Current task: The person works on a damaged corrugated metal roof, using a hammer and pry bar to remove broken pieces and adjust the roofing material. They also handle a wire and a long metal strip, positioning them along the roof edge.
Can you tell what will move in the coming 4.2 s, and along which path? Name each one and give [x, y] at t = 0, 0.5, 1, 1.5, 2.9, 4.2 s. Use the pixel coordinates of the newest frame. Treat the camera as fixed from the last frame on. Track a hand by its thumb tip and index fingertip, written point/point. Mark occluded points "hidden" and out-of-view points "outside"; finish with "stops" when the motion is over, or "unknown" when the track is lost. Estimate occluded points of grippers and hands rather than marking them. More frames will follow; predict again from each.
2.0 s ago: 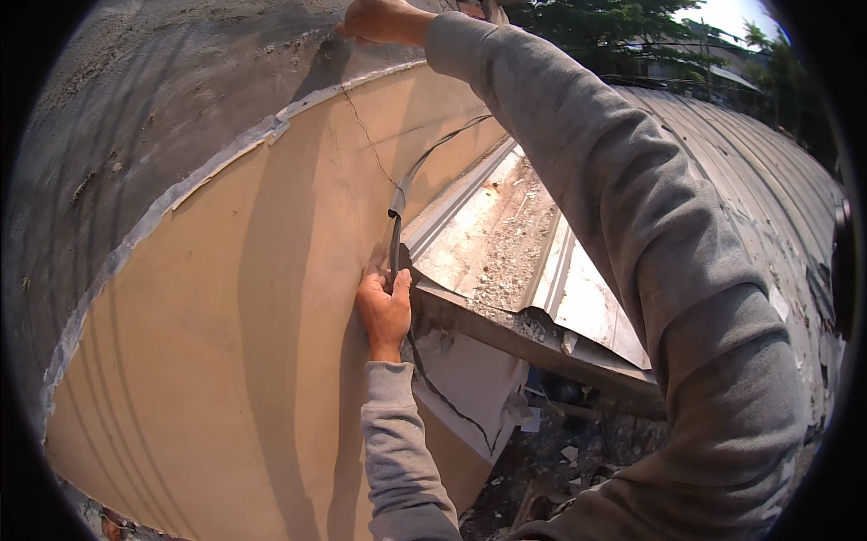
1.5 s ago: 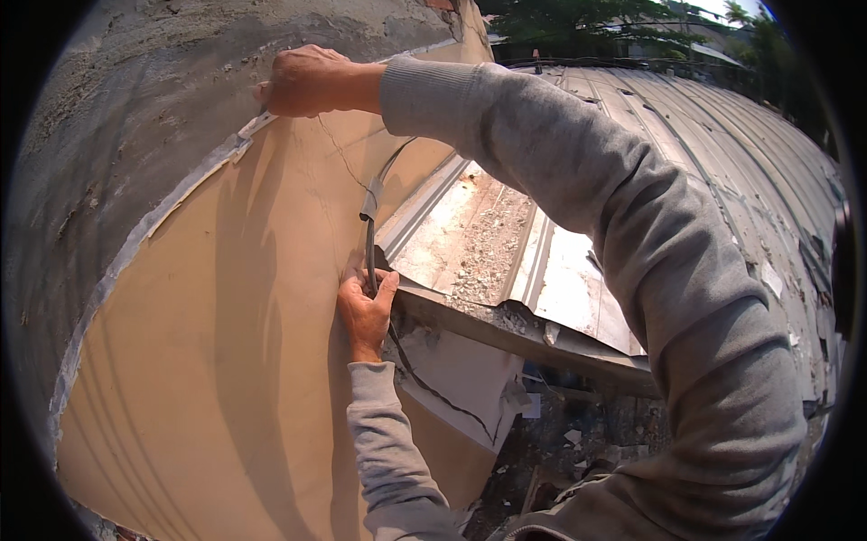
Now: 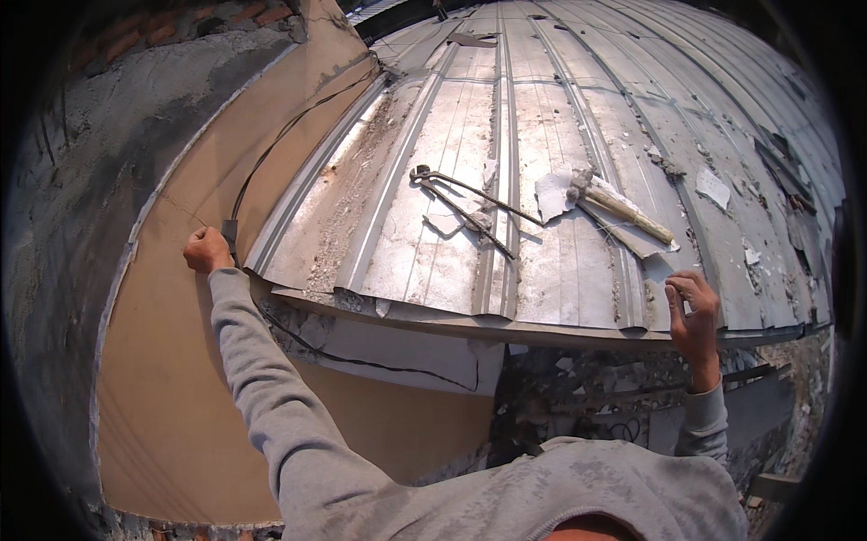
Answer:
long steel pincers: [463, 203] [463, 203] [463, 203] [463, 203] [492, 357] [459, 464]
flat gray strip with torn white end: [610, 225] [610, 225] [610, 225] [610, 225] [610, 225] [653, 219]
left hand: [206, 234]/[207, 229] [257, 283]/[243, 293] [295, 327]/[285, 325] [370, 269]/[347, 246] [510, 349]/[525, 336] [475, 453]/[473, 451]
right hand: [673, 288]/[672, 282] [660, 310]/[660, 300] [666, 315]/[665, 311] [639, 289]/[639, 280] [629, 227]/[641, 224] [655, 266]/[668, 235]

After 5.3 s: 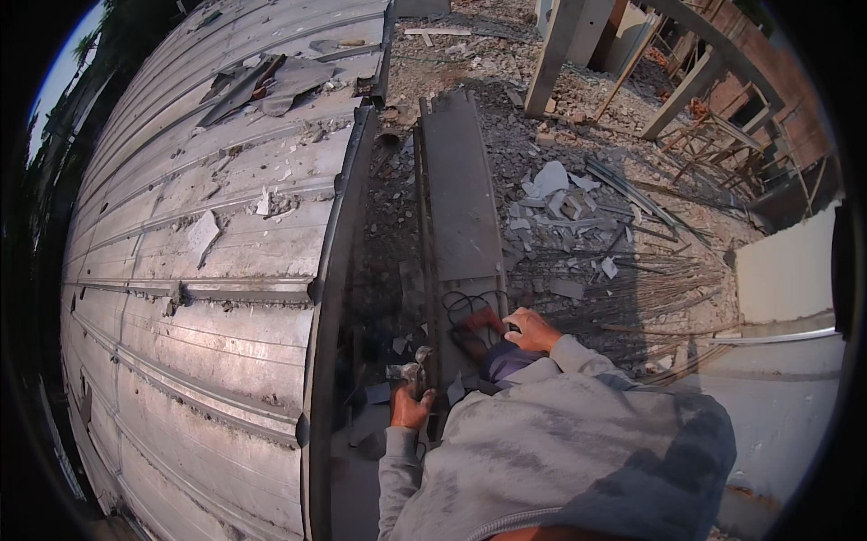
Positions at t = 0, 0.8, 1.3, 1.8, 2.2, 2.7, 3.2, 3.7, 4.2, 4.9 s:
long steel pincers: [423, 368] [504, 223] [509, 166] [462, 82] [369, 91] [384, 95] [448, 161] hidden hidden hidden
wooden-handled hammer: [404, 379] [497, 219] [492, 148] [453, 75] [366, 60] [385, 59] [453, 142] hidden hidden hidden
torn dark roofing sheet: [268, 84] [268, 84] [268, 84] [268, 84] [268, 84] [268, 84] [268, 84] [268, 84] [271, 83] outside
left hand: [431, 390]/[424, 382] [522, 246]/[518, 233] [369, 139]/[346, 131] [358, 124]/[324, 121] [368, 59]/[353, 64] [387, 78]/[375, 88] [464, 142]/[466, 152] [524, 151]/[537, 162] [507, 133]/[520, 146] [496, 154]/[504, 173]
right hand: [506, 335]/[506, 317] [524, 267]/[528, 256] [516, 182]/[525, 181] [483, 94]/[484, 92] [400, 73]/[387, 72] [357, 78]/[350, 80] [356, 63]/[356, 61] [327, 54]/[327, 44] [301, 94]/[313, 100] outside

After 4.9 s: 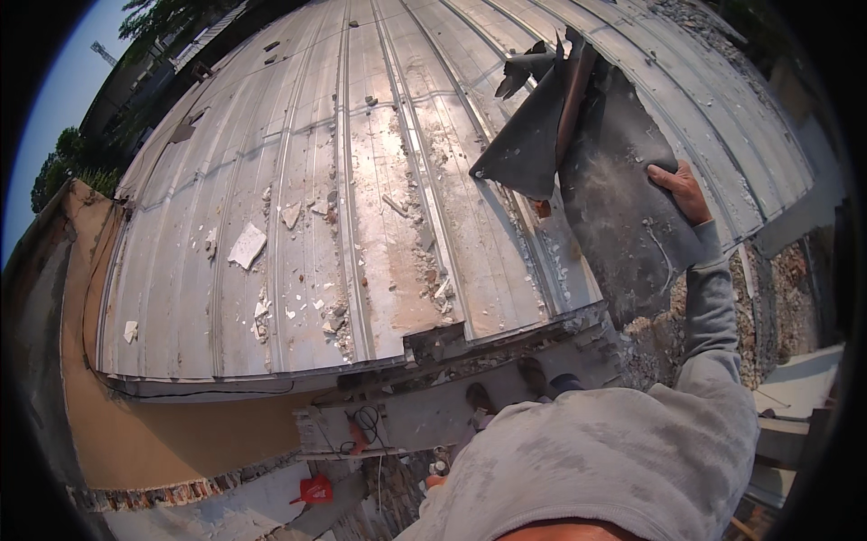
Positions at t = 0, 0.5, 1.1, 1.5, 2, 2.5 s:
long steel pincers: hidden [444, 409] [436, 410] [446, 450] [442, 452] [439, 453]
wooden-handled hammer: hidden [429, 413] [420, 415] [435, 460] [431, 462] [428, 464]
torn dark roofing sheet: [603, 169] [725, 451] hidden hidden hidden hidden
wooden-handled trowel: [579, 209] [579, 209] [579, 209] [577, 205] [533, 149] [591, 230]
orange brick fragment: [540, 207] [540, 207] [540, 207] [540, 207] [540, 207] [588, 237]
left hand: [453, 466]/[439, 471] [431, 430]/[422, 419] [429, 434]/[416, 424] [453, 470]/[439, 467] [473, 505]/[461, 509] [447, 475]/[432, 474]
right hand: [652, 169]/[646, 164] [758, 498]/[763, 497] [620, 351]/[632, 335] [580, 246]/[589, 227] [562, 166]/[554, 159] [625, 232]/[616, 226]

